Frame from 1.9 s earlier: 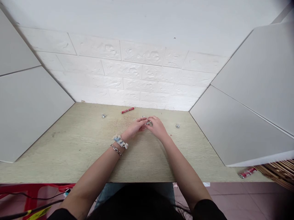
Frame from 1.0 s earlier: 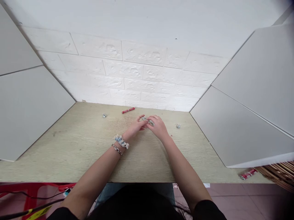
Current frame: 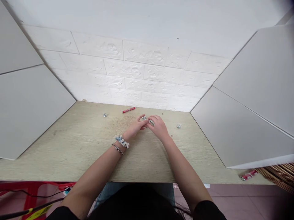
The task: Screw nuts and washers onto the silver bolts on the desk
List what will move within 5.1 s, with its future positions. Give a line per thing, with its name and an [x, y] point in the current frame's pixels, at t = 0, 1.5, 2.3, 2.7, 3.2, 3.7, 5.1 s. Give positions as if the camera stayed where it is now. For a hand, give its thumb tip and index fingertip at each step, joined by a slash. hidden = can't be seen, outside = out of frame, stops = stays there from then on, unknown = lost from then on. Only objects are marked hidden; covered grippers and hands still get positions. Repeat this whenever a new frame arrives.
left hand: [149, 120]/[146, 115] [147, 117]/[147, 114] [148, 119]/[150, 119] [146, 117]/[148, 117] [148, 119]/[150, 117] [146, 116]/[149, 115] [145, 117]/[148, 120]

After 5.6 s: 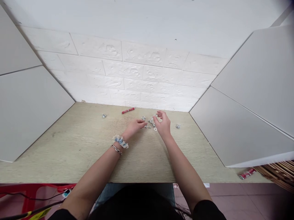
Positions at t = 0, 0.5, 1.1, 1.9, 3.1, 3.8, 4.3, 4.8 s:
left hand: [148, 124]/[146, 126] [143, 127]/[143, 130] [142, 125]/[142, 130] [144, 123]/[145, 126] [123, 110]/[124, 107] [109, 112]/[109, 111] [131, 114]/[132, 108] [146, 123]/[149, 119]
right hand: [154, 117]/[157, 112] [161, 113]/[166, 108] [158, 118]/[159, 113] [156, 121]/[157, 115] [159, 122]/[157, 122] [158, 122]/[157, 120] [160, 118]/[157, 119] [148, 121]/[147, 125]

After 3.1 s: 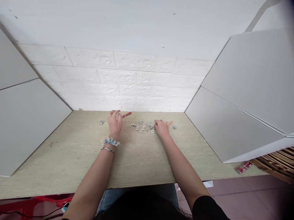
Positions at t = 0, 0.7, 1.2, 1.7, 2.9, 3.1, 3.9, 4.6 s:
silver bolt: [102, 122] hidden hidden hidden [145, 123] stops
left hand: [120, 115]/[121, 112] [106, 118]/[107, 117] [128, 118]/[128, 112] [143, 126]/[145, 122] [145, 125]/[147, 122] [145, 126]/[147, 122] [144, 125]/[146, 120] [144, 125]/[145, 120]
right hand: [157, 124]/[154, 125] [156, 125]/[154, 123] [157, 120]/[154, 122] [145, 124]/[144, 128] [147, 120]/[146, 127] [147, 120]/[147, 127] [145, 121]/[145, 126] [147, 119]/[146, 125]

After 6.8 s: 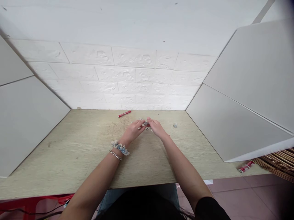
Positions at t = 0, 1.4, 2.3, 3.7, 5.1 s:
right hand: [147, 118]/[146, 125] [147, 118]/[146, 125] [145, 123]/[145, 118] [147, 118]/[146, 124] [147, 117]/[149, 127]

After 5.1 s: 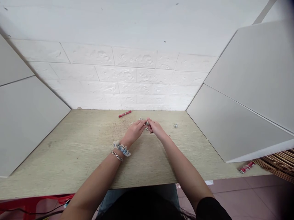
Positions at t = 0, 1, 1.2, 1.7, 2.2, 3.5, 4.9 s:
right hand: [147, 117]/[149, 127] [147, 122]/[147, 120] [149, 119]/[148, 119] [149, 119]/[149, 117] [148, 119]/[147, 118] [147, 118]/[149, 126] [148, 117]/[151, 126]

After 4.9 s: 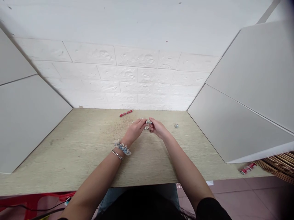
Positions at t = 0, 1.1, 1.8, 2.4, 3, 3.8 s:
silver bolt: [147, 122] [145, 120] [146, 121] [144, 119] stops
left hand: [146, 125]/[148, 121] [144, 123]/[145, 119] [145, 124]/[146, 120] [144, 122]/[144, 119] stops
right hand: [149, 117]/[151, 126] [148, 120]/[149, 116] [148, 117]/[148, 123] [147, 122]/[147, 118] [149, 123]/[148, 121] [148, 126]/[147, 127]

